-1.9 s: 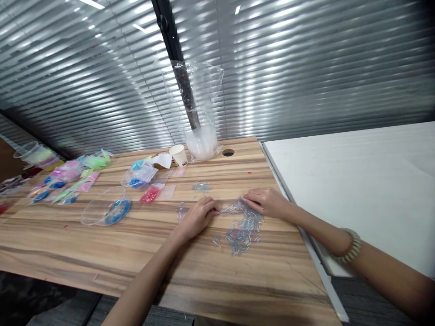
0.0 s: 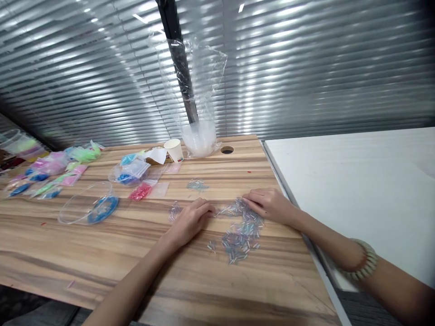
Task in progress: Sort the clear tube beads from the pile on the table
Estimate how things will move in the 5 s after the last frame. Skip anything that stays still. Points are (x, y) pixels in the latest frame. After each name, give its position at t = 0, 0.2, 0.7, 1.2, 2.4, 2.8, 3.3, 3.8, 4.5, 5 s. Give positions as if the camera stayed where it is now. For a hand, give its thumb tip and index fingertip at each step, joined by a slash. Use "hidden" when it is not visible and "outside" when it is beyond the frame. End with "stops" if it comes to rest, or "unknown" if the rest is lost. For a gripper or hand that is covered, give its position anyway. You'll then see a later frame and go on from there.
clear tube bead: (215, 214) (210, 213) (205, 208) hidden hidden hidden hidden hidden hidden hidden
left hand: (209, 212)/(214, 216) (207, 209)/(212, 211) (203, 204)/(209, 208) (203, 202)/(208, 208) (211, 205)/(213, 208) (208, 205)/(212, 208) (209, 208)/(215, 210) (207, 206)/(213, 208) (205, 206)/(210, 208) (199, 203)/(204, 207)
right hand: (246, 201)/(244, 205) (247, 200)/(243, 204) (245, 205)/(241, 207) (245, 206)/(242, 208) (245, 205)/(241, 206) (245, 205)/(241, 207) (247, 203)/(244, 205) (246, 202)/(243, 205) (251, 199)/(246, 202) (254, 196)/(249, 199)

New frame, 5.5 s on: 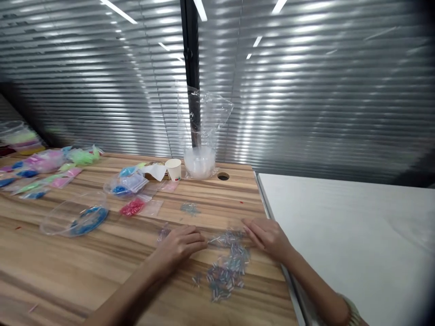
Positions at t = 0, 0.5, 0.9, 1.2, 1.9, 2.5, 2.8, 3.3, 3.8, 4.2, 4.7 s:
clear bluish tube bead: (209, 243) (209, 245) (189, 215) (185, 213) hidden hidden hidden hidden hidden hidden hidden
clear tube bead: hidden hidden hidden hidden hidden (201, 287) (197, 275) (199, 283) (197, 275) (196, 264) (196, 266)
left hand: (203, 252)/(209, 250) (200, 246)/(208, 251) (186, 220)/(191, 220) (183, 216)/(188, 214) (206, 238)/(206, 240) (202, 291)/(206, 262) (200, 279)/(201, 260) (201, 286)/(201, 281) (203, 277)/(196, 273) (198, 269)/(195, 263) (198, 270)/(193, 261)
right hand: (247, 228)/(239, 224) (249, 227)/(243, 226) (242, 233)/(238, 233) (244, 231)/(239, 232) (242, 231)/(239, 235) (242, 232)/(239, 232) (244, 230)/(239, 231) (240, 236)/(237, 237) (241, 232)/(238, 235) (243, 228)/(242, 233) (241, 221)/(243, 230)

